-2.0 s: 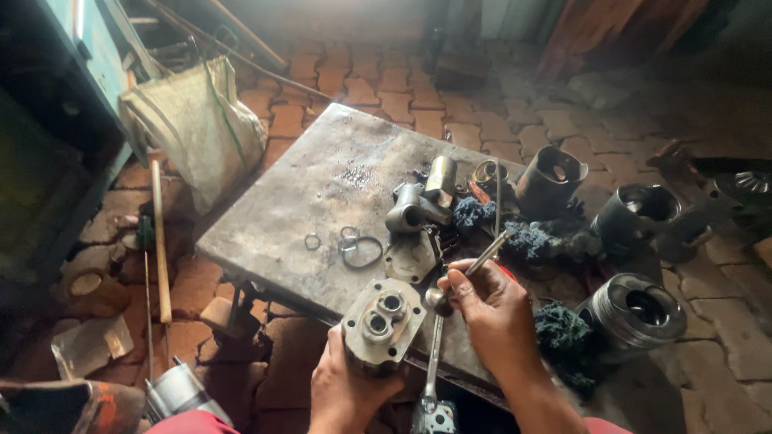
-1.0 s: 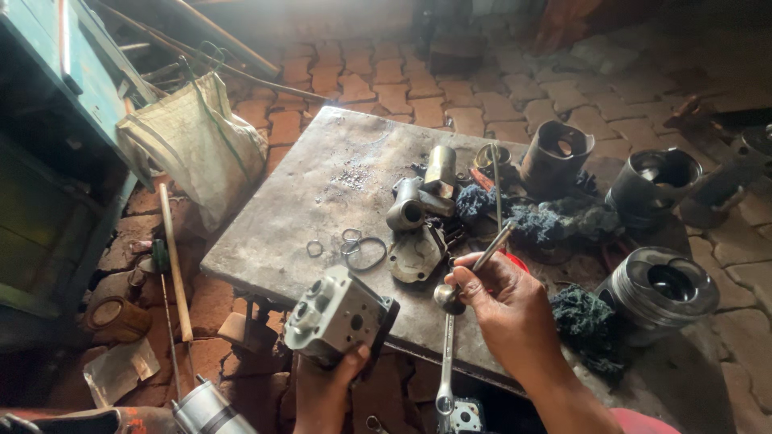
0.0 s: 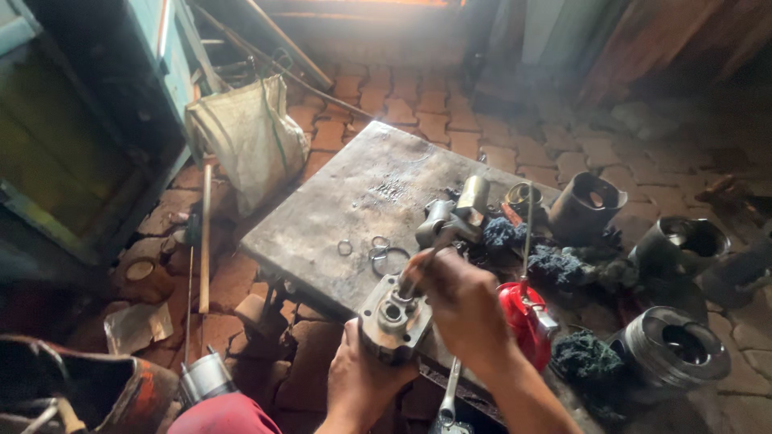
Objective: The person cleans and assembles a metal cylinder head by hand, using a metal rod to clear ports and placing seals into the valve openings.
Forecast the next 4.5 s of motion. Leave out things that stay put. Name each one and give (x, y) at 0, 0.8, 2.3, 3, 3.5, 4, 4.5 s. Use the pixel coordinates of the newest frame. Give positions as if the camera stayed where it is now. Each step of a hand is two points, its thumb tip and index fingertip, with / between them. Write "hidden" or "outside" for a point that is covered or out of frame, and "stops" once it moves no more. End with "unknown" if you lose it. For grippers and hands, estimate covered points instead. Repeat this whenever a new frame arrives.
metal rod with round valve head: (426, 260) (405, 276) (415, 266) (478, 234) (464, 250) (419, 265) (402, 288)
right hand: (415, 273)/(414, 266) (396, 284)/(398, 278) (406, 282)/(403, 274) (429, 262)/(419, 263) (413, 284)/(402, 280) (410, 275)/(409, 269) (386, 298)/(387, 292)

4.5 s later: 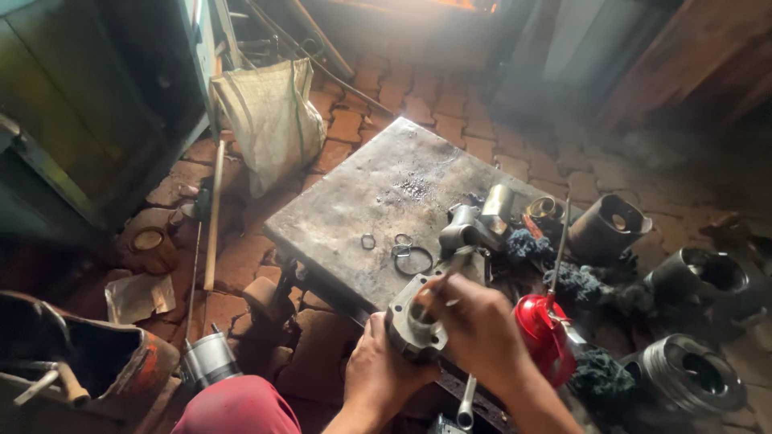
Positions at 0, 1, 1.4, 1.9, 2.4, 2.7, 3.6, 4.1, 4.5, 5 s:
metal rod with round valve head: (442, 285) (536, 239) (502, 252) (456, 280) (439, 285) (454, 281) (445, 268) (475, 255) (497, 234) (443, 279)
right hand: (426, 292)/(425, 287) (485, 257)/(478, 255) (479, 265)/(469, 262) (448, 273)/(436, 268) (423, 288)/(418, 290) (460, 254)/(445, 262) (450, 240)/(437, 260) (448, 245)/(443, 276) (458, 228)/(453, 252) (449, 247)/(443, 269)

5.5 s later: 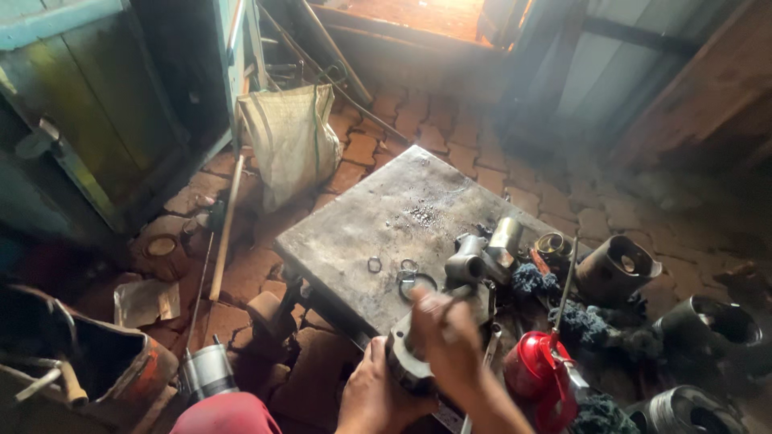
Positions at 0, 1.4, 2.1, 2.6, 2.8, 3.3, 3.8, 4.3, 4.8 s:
metal cylinder head block: (410, 356) (413, 349) (421, 345) (422, 350) (427, 351) (421, 344) (419, 351) (427, 362) (421, 356)
metal rod with round valve head: (449, 304) (455, 297) (460, 291) (474, 293) (483, 301) (449, 315) (458, 304) (487, 320) (491, 353)
left hand: (431, 398)/(391, 338) (435, 407)/(391, 338) (434, 405)/(390, 342) (432, 401)/(388, 342) (434, 400)/(391, 338) (432, 402)/(390, 341) (432, 400)/(390, 337) (432, 412)/(385, 333) (391, 372)/(381, 348)
right hand: (423, 286)/(419, 311) (446, 273)/(443, 302) (450, 271)/(442, 301) (458, 275)/(451, 298) (464, 281)/(453, 304) (456, 277)/(448, 291) (442, 279)/(433, 306) (480, 288)/(465, 296) (478, 326)/(469, 351)

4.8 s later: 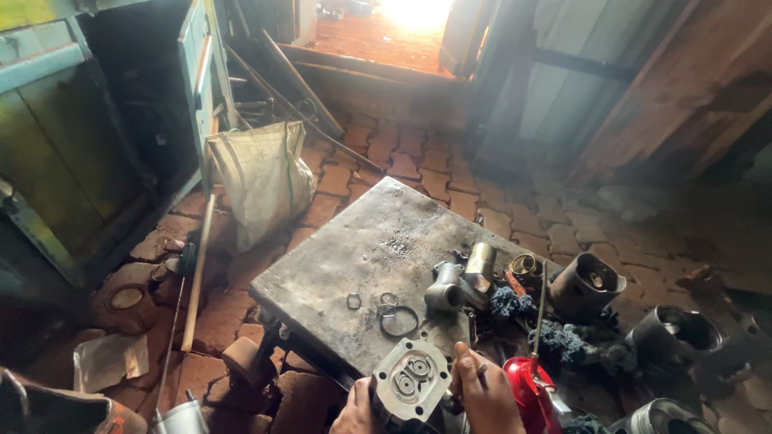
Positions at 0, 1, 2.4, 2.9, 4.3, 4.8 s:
metal cylinder head block: (410, 381) (413, 398) (432, 391) (422, 388) (402, 378) (402, 377)
metal rod with round valve head: (478, 374) (474, 344) hidden hidden (463, 338) (463, 338)
small black looped seal: (388, 303) (388, 303) (382, 291) hidden (401, 350) (401, 347)
left hand: (381, 402)/(370, 376) (388, 413)/(371, 410) (383, 396)/(373, 369) (385, 403)/(374, 373) (414, 430)/(361, 361) (416, 428)/(362, 359)
right hand: (463, 347)/(457, 373) (463, 345)/(483, 319) (380, 307)/(386, 295) (371, 320)/(396, 329) (397, 388)/(402, 353) (390, 382)/(396, 342)

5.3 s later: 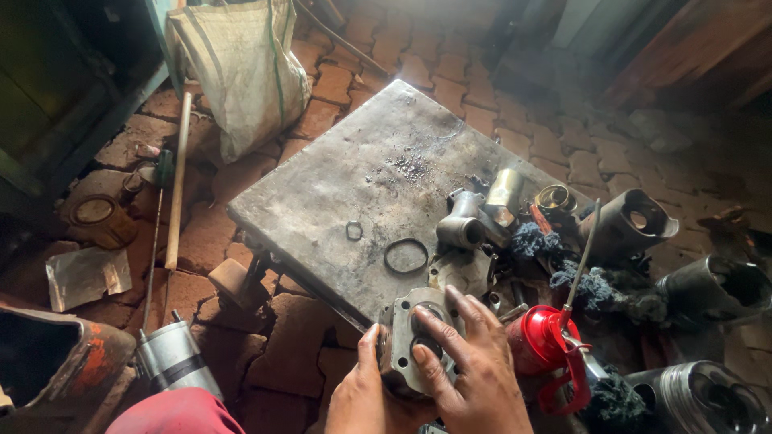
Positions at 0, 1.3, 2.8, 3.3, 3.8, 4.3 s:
metal cylinder head block: (415, 340) (421, 336) (421, 340) (428, 351) (422, 341) (429, 347)
left hand: (440, 401)/(372, 319) (429, 388)/(374, 316) (439, 402)/(373, 318) (448, 392)/(375, 320) (453, 395)/(379, 328) (444, 392)/(371, 327)
right hand: (419, 354)/(422, 313) (420, 385)/(419, 343) (410, 324)/(418, 282) (362, 247)/(369, 225) (360, 243)/(369, 224) (351, 243)/(368, 229)

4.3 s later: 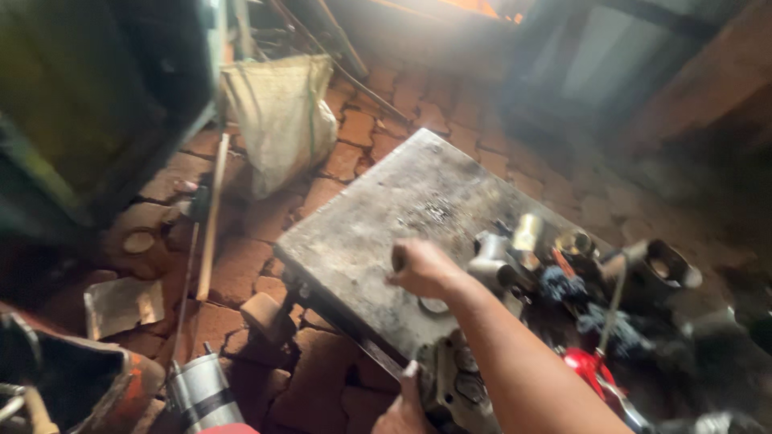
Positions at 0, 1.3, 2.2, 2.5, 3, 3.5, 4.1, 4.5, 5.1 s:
metal cylinder head block: (456, 383) (478, 377) (478, 381) (479, 384) (480, 387) (469, 383) (474, 376) stops
small black seal ring: (397, 263) (558, 402) outside (582, 417) (552, 407) (519, 405) (500, 385) (496, 382) (491, 380)
left hand: (472, 430)/(399, 362) outside/(442, 329) outside/(449, 324) outside/(452, 329) outside/(463, 337) outside/(457, 336) outside/(465, 336) outside/(463, 333) outside/(459, 332)
right hand: (383, 279)/(398, 266) (532, 413)/(522, 386) (556, 418)/(543, 401) (554, 412)/(542, 386) (516, 388)/(515, 379) (487, 383)/(484, 374) (483, 375)/(486, 346) (481, 369)/(477, 339) (483, 375)/(477, 346)

